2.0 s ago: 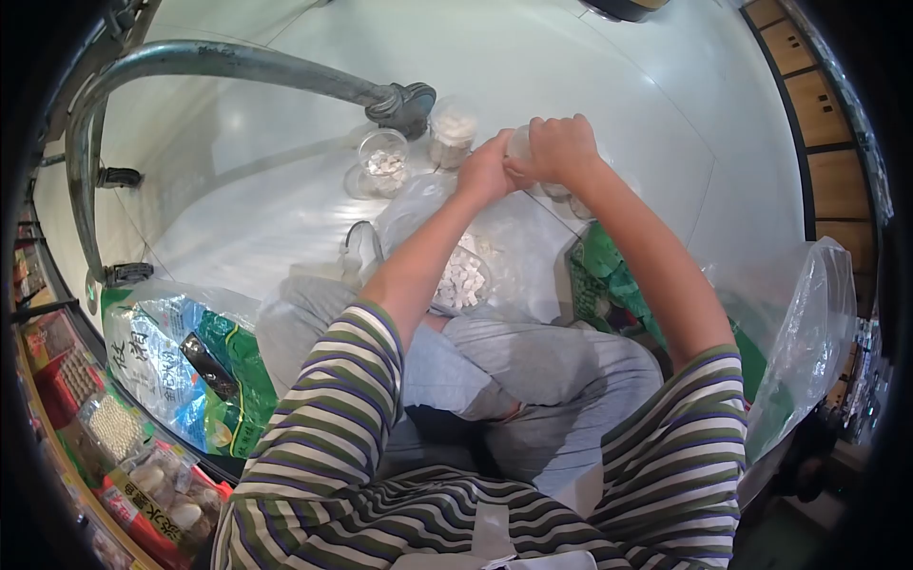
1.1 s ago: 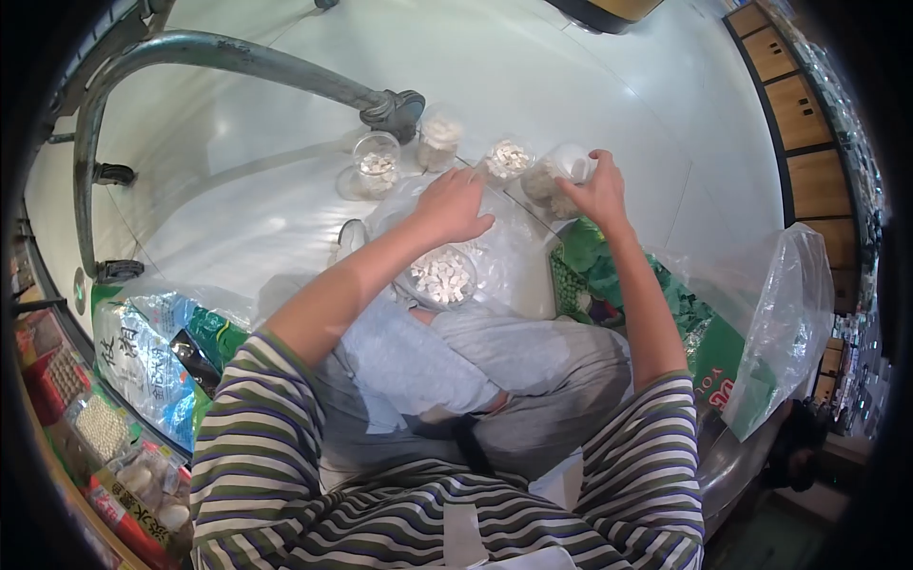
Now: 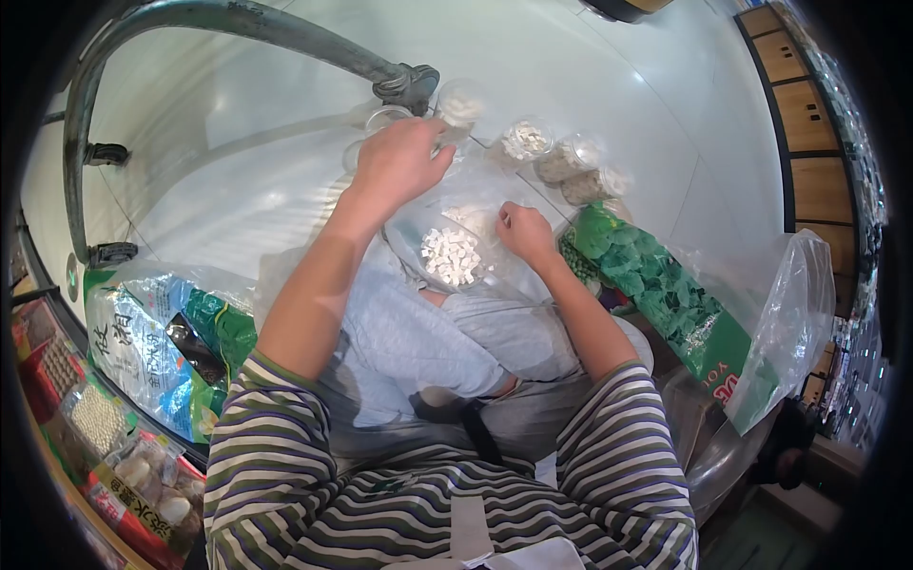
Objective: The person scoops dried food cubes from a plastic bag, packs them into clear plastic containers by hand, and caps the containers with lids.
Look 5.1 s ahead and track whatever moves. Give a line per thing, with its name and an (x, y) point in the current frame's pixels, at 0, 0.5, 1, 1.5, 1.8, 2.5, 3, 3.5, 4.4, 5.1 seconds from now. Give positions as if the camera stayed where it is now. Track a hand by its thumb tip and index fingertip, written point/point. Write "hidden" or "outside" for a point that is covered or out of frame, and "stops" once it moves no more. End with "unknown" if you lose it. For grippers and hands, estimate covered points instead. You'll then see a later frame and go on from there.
clear plastic jar of white cubes: (385, 121) (385, 121) (388, 140) (389, 142) (389, 142) (439, 144) (441, 163) (444, 163) stops
clear plastic scoop: (451, 254) (451, 254) (451, 254) (458, 240) (475, 227) (529, 171) (528, 176) stops
left hand: (449, 150)/(441, 135) (448, 146)/(436, 132) (364, 143)/(369, 101) (383, 162)/(392, 107) (385, 165)/(400, 109) (439, 171)/(463, 111) (435, 187)/(463, 131) (435, 187)/(465, 131) (438, 187)/(466, 130) (439, 192)/(467, 138)
right hand: (500, 223)/(505, 219) (612, 157)/(617, 150) (533, 268)/(534, 259) (519, 279)/(522, 272) (554, 264)/(555, 257) (633, 225)/(636, 216) (646, 218)/(646, 206) (647, 218)/(647, 206) (652, 222)/(650, 213) (656, 221)/(655, 209)

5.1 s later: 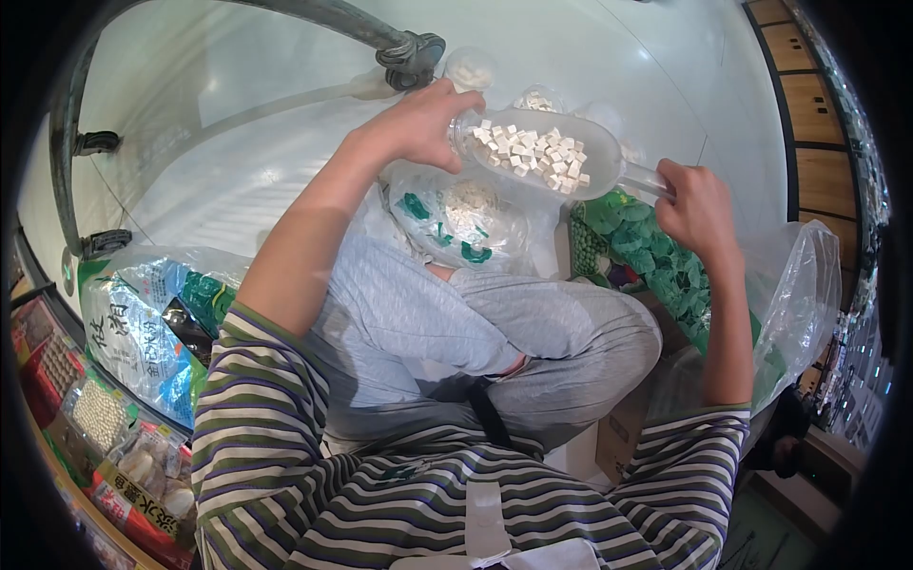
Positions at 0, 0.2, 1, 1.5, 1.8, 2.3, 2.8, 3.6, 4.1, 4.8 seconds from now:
clear plastic jar of white cubes: (461, 134) (460, 134) (460, 133) (461, 135) (461, 134) (460, 134) (459, 133) (435, 69) stops
clear plastic scoop: (548, 151) (547, 151) (548, 147) (551, 142) (551, 143) (552, 146) (552, 148) (527, 212) (485, 234) (464, 211)
left hand: (448, 163)/(478, 107) (447, 163)/(477, 105) (447, 162)/(479, 103) (451, 162)/(477, 106) (452, 164)/(478, 107) (452, 164)/(478, 105) (447, 164)/(478, 106) (433, 72)/(415, 23) (442, 88)/(421, 30) (444, 94)/(428, 35)
right hand: (673, 200)/(672, 188) (673, 197)/(672, 187) (678, 192)/(678, 181) (679, 191)/(678, 179) (681, 192)/(680, 181) (680, 194)/(680, 182) (682, 195)/(680, 183) (630, 250)/(629, 238) (573, 254)/(569, 246) (524, 249)/(532, 238)

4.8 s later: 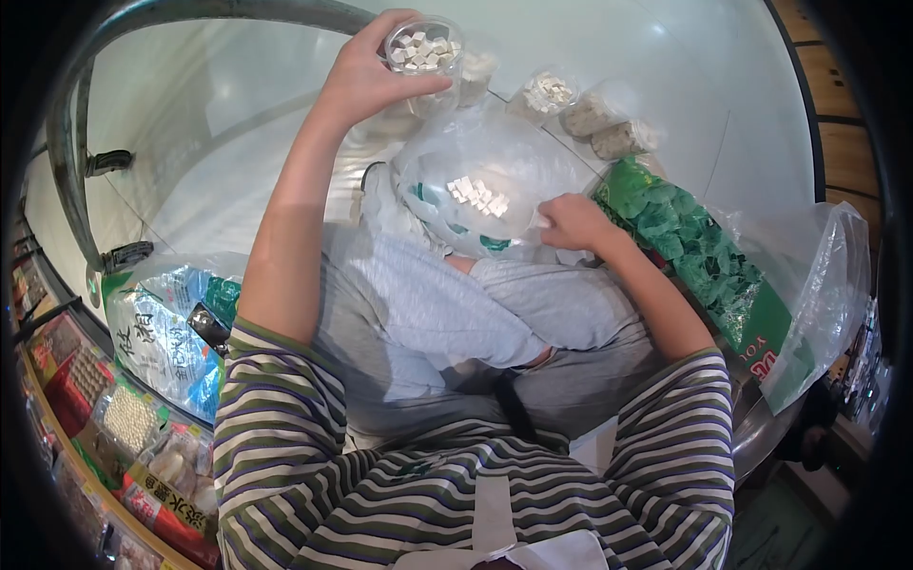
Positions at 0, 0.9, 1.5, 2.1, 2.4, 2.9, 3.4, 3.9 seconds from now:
clear plastic jar of white cubes: (425, 60) (426, 60) (434, 67) (473, 97) (427, 71) (430, 56) (432, 54) (552, 158)
clear plastic lid: (616, 100) (616, 100) (616, 100) (616, 100) (616, 100) (616, 100) (620, 98) (622, 120)
left hand: (444, 82)/(420, 23) (446, 84)/(422, 25) (453, 95)/(434, 33) (476, 131)/(474, 60) (441, 100)/(416, 42) (420, 40)/(393, 0) (469, 78)/(433, 8) (570, 200)/(568, 129)
right hand: (546, 236)/(554, 224) (507, 180)/(497, 174) (511, 168)/(506, 160) (561, 100)/(559, 81) (609, 174)/(610, 166) (645, 142)/(646, 144) (609, 105)/(627, 74) (624, 129)/(625, 85)

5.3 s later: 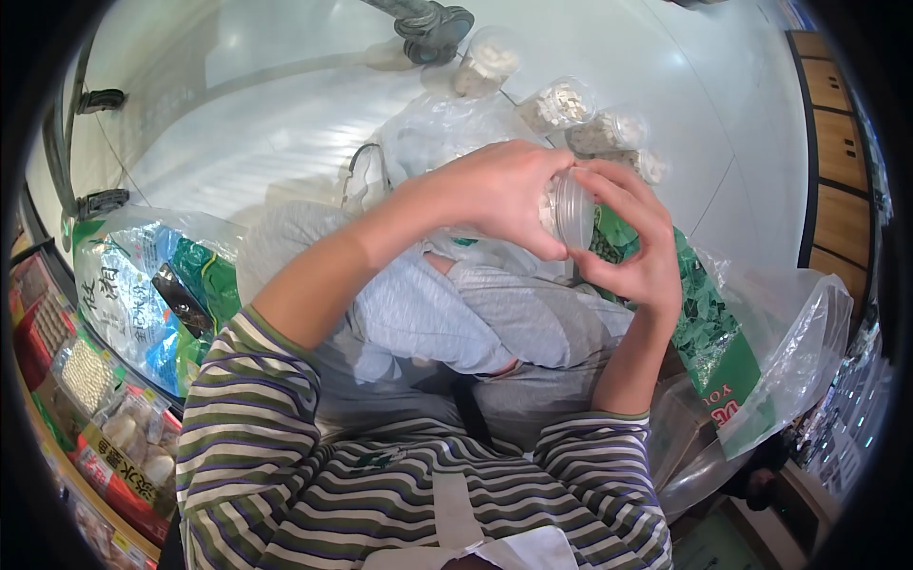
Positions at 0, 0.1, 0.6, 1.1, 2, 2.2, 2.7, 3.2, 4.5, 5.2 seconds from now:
clear plastic jar of white cubes: (521, 214) (505, 223) (517, 204) (537, 186) (562, 148) (575, 148) (576, 156) (554, 144) (522, 143) (412, 71)
clear plastic lid: (573, 208) (568, 217) (566, 198) (570, 184) (611, 174) (623, 178) (624, 184) (599, 168) (522, 70) (418, 59)
left hand: (549, 248)/(560, 179) (541, 257)/(562, 183) (552, 254)/(571, 139) (559, 220)/(570, 135) (525, 100)/(518, 105) (544, 82)/(526, 65) (554, 140)/(542, 82) (521, 94)/(514, 109) (555, 111)/(526, 78) (429, 91)/(398, 33)
right hand: (582, 251)/(580, 173) (581, 261)/(568, 187) (552, 194)/(568, 166) (543, 197)/(579, 156) (633, 155)/(610, 144) (636, 153)/(603, 147) (630, 151)/(583, 154) (609, 141)/(566, 148) (646, 189)/(674, 142) (581, 199)/(584, 176)

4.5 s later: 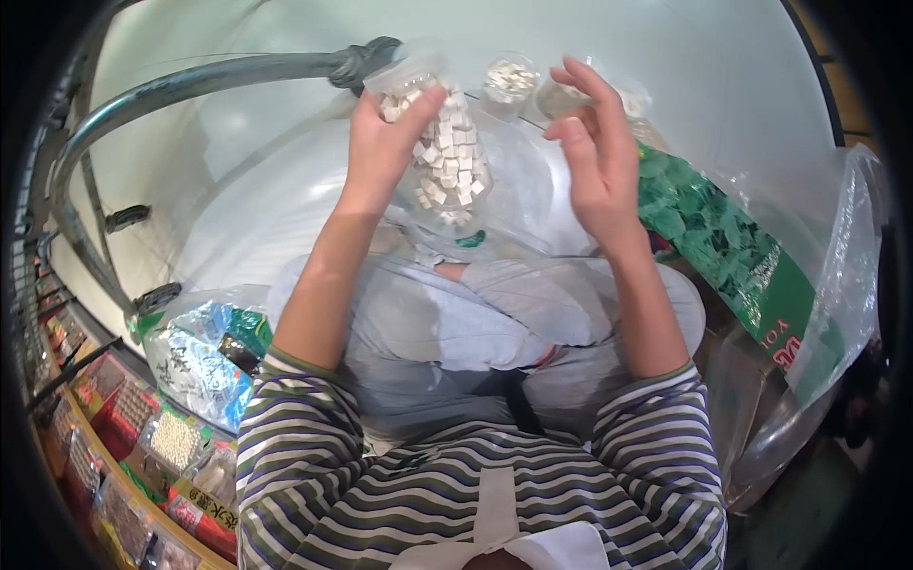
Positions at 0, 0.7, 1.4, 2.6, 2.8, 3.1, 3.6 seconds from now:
clear plastic jar of white cubes: (439, 140) (348, 116) (341, 110) stops
clear plastic lid: (411, 77) (350, 103) stops
clear plastic scoop: (454, 217) (454, 217) (454, 217) (487, 89) (504, 85) (492, 81) (494, 82)
left hand: (446, 98)/(425, 79) (369, 126)/(324, 90) (435, 127)/(429, 119) (395, 101)/(390, 92) (398, 100)/(393, 92) (401, 105)/(395, 95) (405, 109)/(398, 103)
right hand: (551, 127)/(562, 63) (510, 167)/(502, 144) (531, 178)/(537, 159) (626, 149)/(645, 141) (642, 131)/(662, 122) (644, 117)/(664, 104) (651, 119)/(671, 105)

